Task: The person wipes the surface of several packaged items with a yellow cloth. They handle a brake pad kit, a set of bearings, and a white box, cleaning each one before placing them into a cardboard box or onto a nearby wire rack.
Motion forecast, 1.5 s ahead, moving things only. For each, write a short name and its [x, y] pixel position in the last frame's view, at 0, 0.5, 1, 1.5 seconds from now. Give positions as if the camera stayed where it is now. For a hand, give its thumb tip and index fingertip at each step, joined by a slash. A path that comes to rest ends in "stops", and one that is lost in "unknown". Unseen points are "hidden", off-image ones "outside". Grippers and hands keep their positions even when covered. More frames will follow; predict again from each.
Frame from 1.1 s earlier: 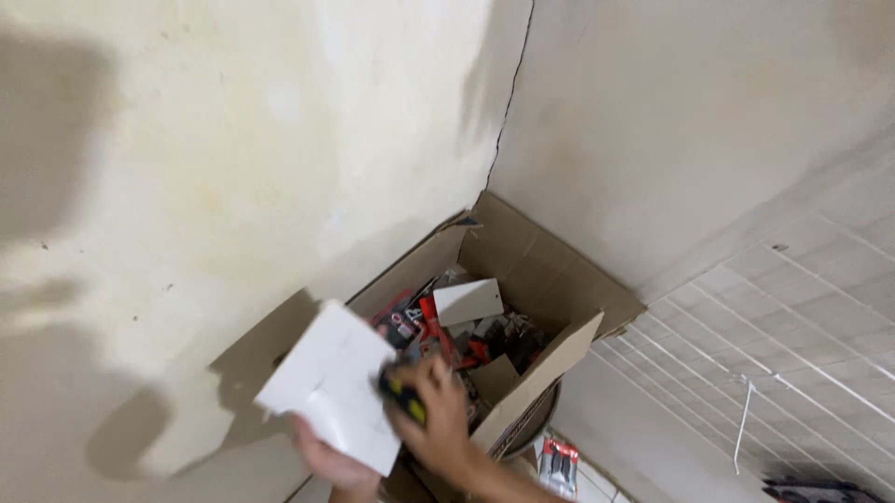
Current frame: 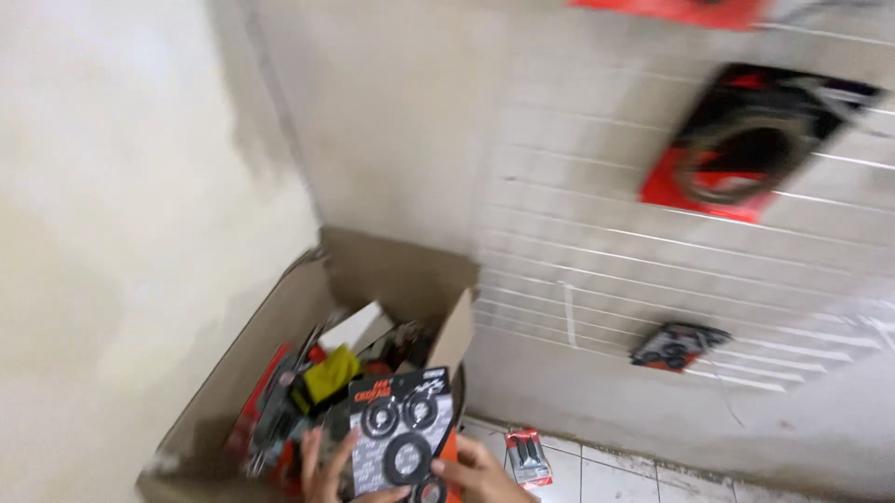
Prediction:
black and orange bearing pack: [403, 444] [448, 429] outside outside
left hand: [387, 482]/[368, 453] [412, 454]/[398, 426] [564, 477]/[561, 453] [616, 483]/[615, 480]
right hand: [437, 461]/[424, 436] [497, 451]/[484, 439] outside outside/[651, 501]

